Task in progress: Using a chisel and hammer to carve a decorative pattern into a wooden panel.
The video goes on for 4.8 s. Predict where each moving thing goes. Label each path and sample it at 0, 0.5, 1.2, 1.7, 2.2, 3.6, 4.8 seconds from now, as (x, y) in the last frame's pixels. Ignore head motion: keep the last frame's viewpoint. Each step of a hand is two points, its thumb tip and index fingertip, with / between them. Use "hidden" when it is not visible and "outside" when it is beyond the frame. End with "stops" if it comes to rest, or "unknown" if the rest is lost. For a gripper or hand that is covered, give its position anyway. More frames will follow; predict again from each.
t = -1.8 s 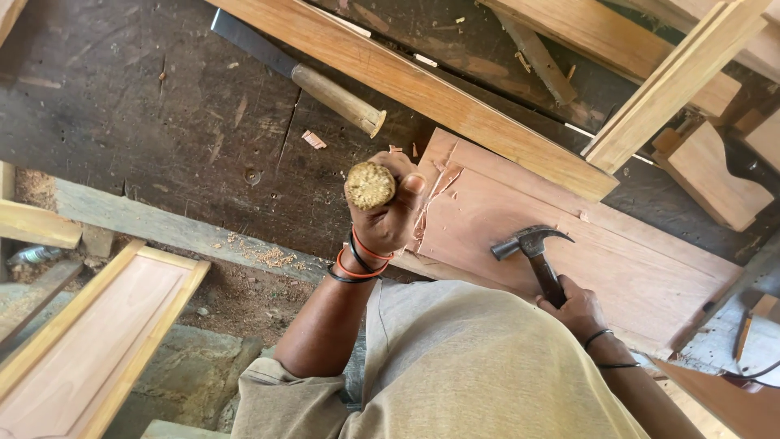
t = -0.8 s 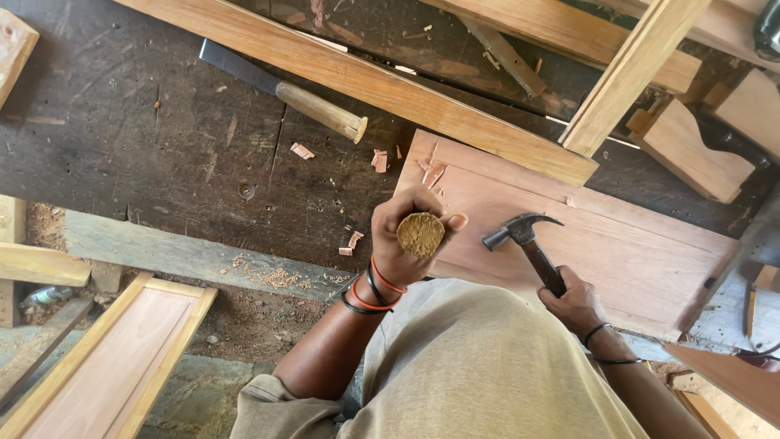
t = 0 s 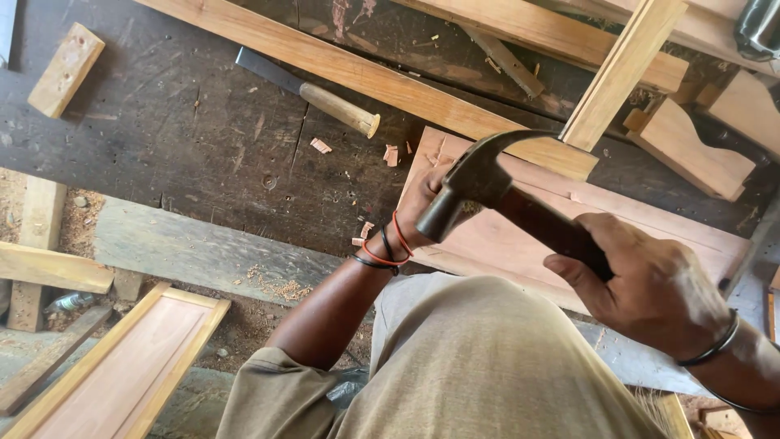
claw hammer with dark handle: (526, 212) (536, 199) (557, 200) (552, 211) (564, 242) (543, 207) (497, 234)
chisel with round battered wooden handle: (464, 205) (436, 186) (439, 187) (441, 190) (446, 193) (420, 205) (420, 210)
left hand: (481, 205)/(482, 190) (470, 196)/(469, 193) (464, 205)/(455, 195) (467, 210)/(462, 198) (477, 206)/(458, 199) (455, 196)/(439, 207) (454, 210)/(448, 202)
right hand: (545, 267)/(571, 238) (547, 252)/(569, 223) (563, 259)/(590, 220) (560, 269)/(587, 227) (561, 290)/(589, 249) (552, 262)/(580, 224) (529, 285)/(552, 250)

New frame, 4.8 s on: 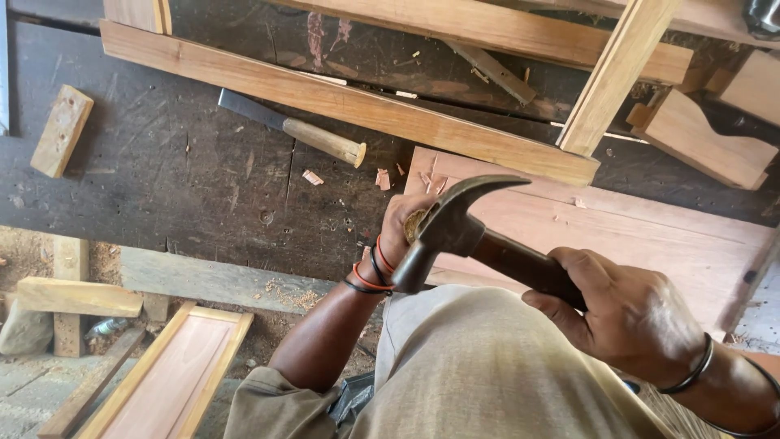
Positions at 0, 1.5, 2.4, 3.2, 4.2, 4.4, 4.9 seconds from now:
claw hammer with dark handle: (495, 250) (494, 253) (554, 227) (547, 234) (526, 257) (501, 245) (485, 244)
chisel with round battered wooden handle: (416, 227) (423, 217) (413, 222) (425, 218) hidden hidden (409, 209)
left hand: (451, 225)/(444, 216) (461, 221)/(453, 213) (453, 204)/(436, 219) (465, 230)/(454, 219) (463, 212)/(473, 203) (453, 212)/(460, 206) (465, 213)/(453, 212)
right hand: (531, 302)/(554, 264) (550, 318)/(568, 276) (568, 289)/(595, 245) (560, 291)/(589, 249) (554, 310)/(581, 259) (539, 306)/(563, 258) (524, 300)/(550, 261)

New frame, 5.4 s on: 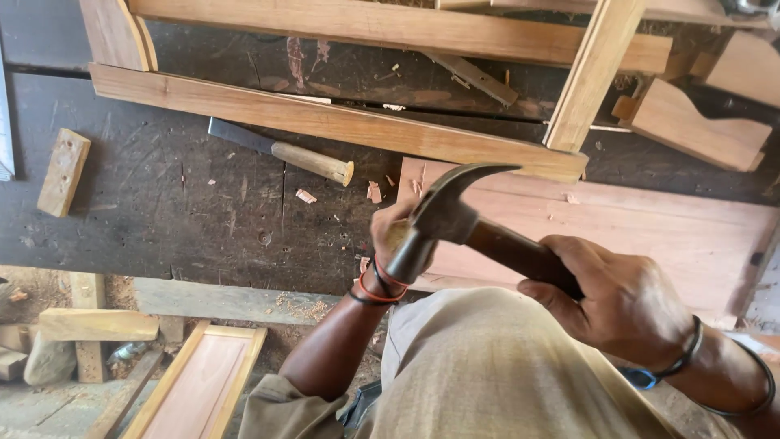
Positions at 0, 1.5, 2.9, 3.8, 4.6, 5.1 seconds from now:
claw hammer with dark handle: (492, 240) (535, 285) (548, 234) (492, 263) (538, 238) (536, 241)
chisel with round battered wooden handle: (397, 235) (432, 243) (412, 235) (420, 227) (409, 235) (414, 231)
left hand: (439, 213)/(434, 219) (463, 232)/(450, 234) (451, 218)/(437, 232) (457, 222)/(463, 213) (452, 217)/(437, 228) (455, 223)/(440, 228)
right hand: (521, 295)/(542, 256) (557, 323)/(578, 270) (566, 291)/(589, 242) (543, 321)/(558, 269) (561, 299)/(584, 248) (565, 303)/(585, 250)

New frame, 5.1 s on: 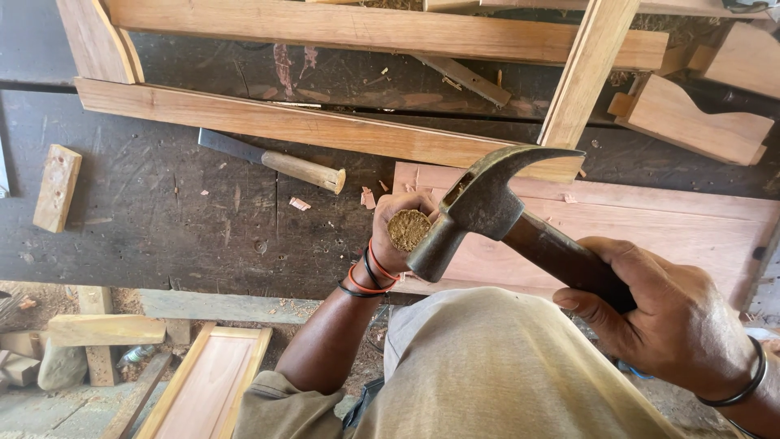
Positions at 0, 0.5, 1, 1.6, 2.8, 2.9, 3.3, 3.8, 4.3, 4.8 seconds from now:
claw hammer with dark handle: (531, 238) (482, 255) (473, 261) (500, 239) (537, 288) (491, 255) (486, 256) (561, 214) (548, 224) (539, 250)
chisel with round battered wooden handle: (408, 230) hidden hidden (376, 219) (420, 222) (417, 223) (407, 225) (391, 228) (406, 223) (420, 221)
left hand: (449, 221)/(435, 227) (458, 220)/(458, 210) (456, 211)/(449, 208) (420, 202)/(411, 203) (431, 206)/(449, 209) (447, 215)/(454, 203) (466, 215)/(457, 210) (432, 202)/(424, 217) (448, 200)/(438, 213) (462, 219)/(457, 214)
right hand: (561, 300)/(581, 246) (542, 317)/(554, 264) (520, 310)/(540, 261) (530, 296)/(553, 253) (554, 326)/(577, 271) (539, 317)/(560, 265) (524, 307)/(546, 255) (578, 278)/(600, 226) (572, 287)/(593, 232) (571, 307)/(597, 247)

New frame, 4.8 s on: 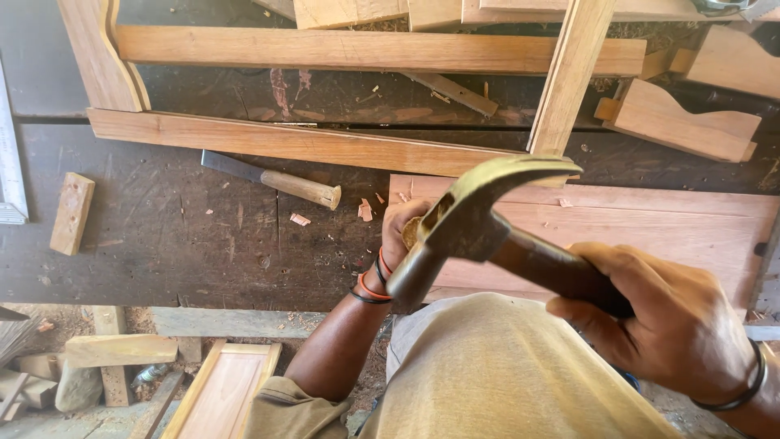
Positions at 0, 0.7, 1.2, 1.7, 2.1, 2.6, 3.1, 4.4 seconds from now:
claw hammer with dark handle: (522, 254) (478, 261) (542, 220) (532, 232) (538, 268) (505, 252) (531, 239) (532, 239)
chisel with round battered wooden handle: (412, 232) (395, 237) (381, 242) (411, 236) (420, 236) (400, 237) (406, 232) (407, 232)
left hand: (452, 228)/(447, 224) (440, 225)/(445, 220) (415, 208)/(407, 224) (455, 229)/(441, 226) (458, 230)/(447, 227) (418, 207)/(426, 215) (442, 205)/(432, 219) (443, 206)/(434, 221)
right hand: (554, 306)/(576, 248) (524, 317)/(543, 265) (557, 283)/(575, 232) (555, 289)/(573, 239) (560, 312)/(587, 256) (538, 306)/(560, 257) (560, 293)/(580, 244) (557, 293)/(580, 244)

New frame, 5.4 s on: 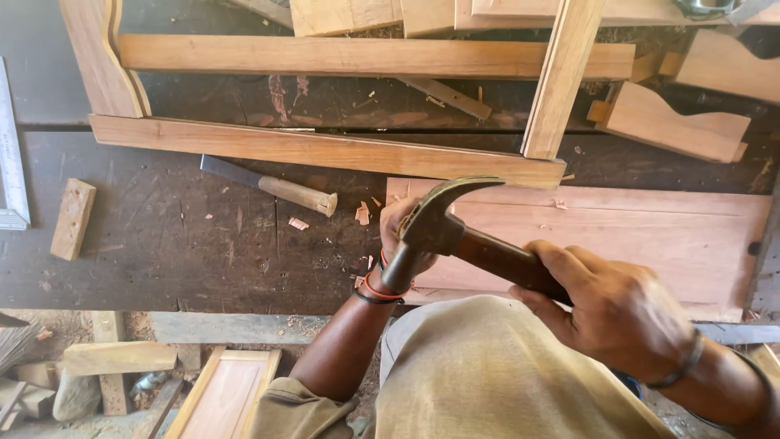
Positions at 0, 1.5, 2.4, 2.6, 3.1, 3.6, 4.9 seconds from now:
claw hammer with dark handle: (481, 250) (536, 239) (543, 241) (545, 245) (553, 218) (436, 274) (436, 269)
chisel with round battered wooden handle: (406, 226) (390, 284) (369, 256) (373, 256) (371, 254) hidden (365, 268)
left hand: (443, 227)/(438, 221) (396, 296)/(387, 282) (397, 241)/(389, 254) (404, 237)/(393, 250) (403, 238)/(393, 249) (398, 253)/(407, 236) (403, 255)/(395, 259)
right hand: (520, 302)/(535, 252) (552, 272)/(567, 250) (554, 274)/(574, 263) (558, 276)/(579, 269) (566, 265)/(585, 254) (497, 318)/(508, 267) (474, 319)/(499, 281)

